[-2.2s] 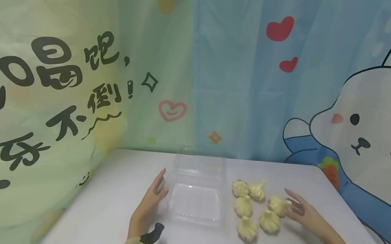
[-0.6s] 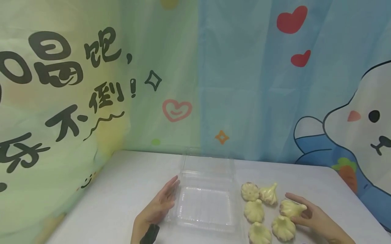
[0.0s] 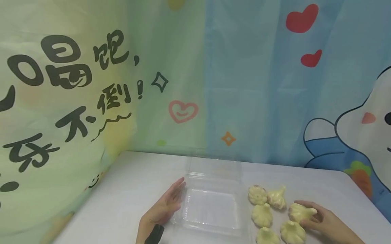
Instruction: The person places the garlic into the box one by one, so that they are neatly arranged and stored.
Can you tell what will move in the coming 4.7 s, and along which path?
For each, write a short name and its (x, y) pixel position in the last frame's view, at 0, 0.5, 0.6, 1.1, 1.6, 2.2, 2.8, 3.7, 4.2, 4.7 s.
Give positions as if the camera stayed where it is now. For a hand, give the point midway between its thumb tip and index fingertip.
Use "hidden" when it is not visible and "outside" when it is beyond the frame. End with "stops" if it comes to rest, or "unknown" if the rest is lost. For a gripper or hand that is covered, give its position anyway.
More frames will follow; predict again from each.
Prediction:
pale yellow garlic bulb: (299, 213) (298, 212) (298, 213) (298, 213) (297, 213) (297, 212) (297, 211) (301, 204) (298, 198) (295, 194)
right hand: (297, 206) (298, 205) (298, 205) (298, 205) (296, 205) (297, 205) (297, 203) (300, 195) (298, 189) (295, 186)

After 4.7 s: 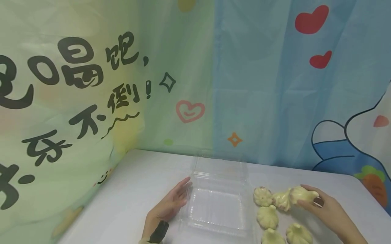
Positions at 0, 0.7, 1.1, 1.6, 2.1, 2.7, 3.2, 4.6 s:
pale yellow garlic bulb: (301, 197) (297, 193) (295, 193) (295, 193) (293, 192) (290, 189) (285, 186) (229, 175)
right hand: (302, 188) (297, 185) (293, 185) (291, 184) (289, 185) (291, 183) (287, 181) (233, 171)

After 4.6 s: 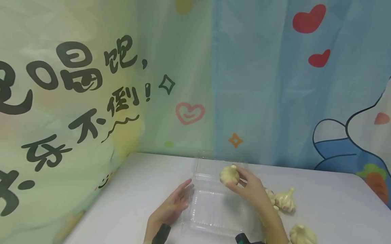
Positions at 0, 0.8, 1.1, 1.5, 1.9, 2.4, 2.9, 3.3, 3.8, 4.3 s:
pale yellow garlic bulb: (230, 176) (210, 182) (209, 183) (207, 186) (205, 190) (206, 191) (205, 193) stops
right hand: (234, 171) (215, 177) (214, 179) (212, 182) (210, 187) (210, 188) stops

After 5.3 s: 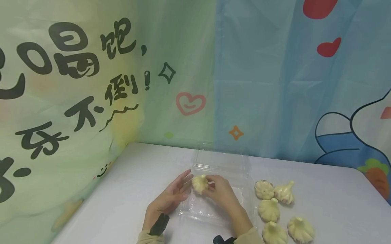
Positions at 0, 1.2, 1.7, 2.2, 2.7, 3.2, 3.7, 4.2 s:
right hand: (208, 182) (209, 181) (212, 179) (225, 170) (267, 167) (268, 178) (266, 181) (266, 182)

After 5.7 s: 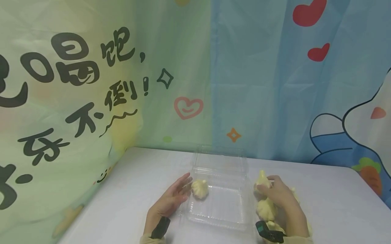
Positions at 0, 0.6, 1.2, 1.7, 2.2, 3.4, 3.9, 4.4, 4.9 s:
pale yellow garlic bulb: (263, 183) (266, 177) (263, 174) (249, 175) (237, 179) (222, 186) (218, 187) stops
right hand: (266, 178) (270, 173) (264, 170) (251, 173) (240, 178) (227, 187) (224, 186) stops

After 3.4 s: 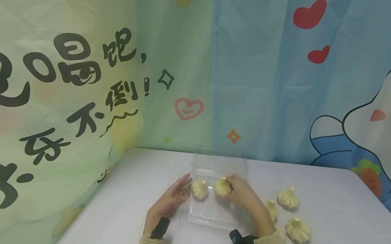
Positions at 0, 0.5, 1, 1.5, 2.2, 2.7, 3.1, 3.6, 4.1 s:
pale yellow garlic bulb: (222, 187) (218, 188) (217, 189) (216, 189) (216, 190) (216, 191) stops
right hand: (227, 188) (224, 186) (222, 187) (222, 188) (222, 189) (222, 188) (222, 188) (227, 180) (260, 166)

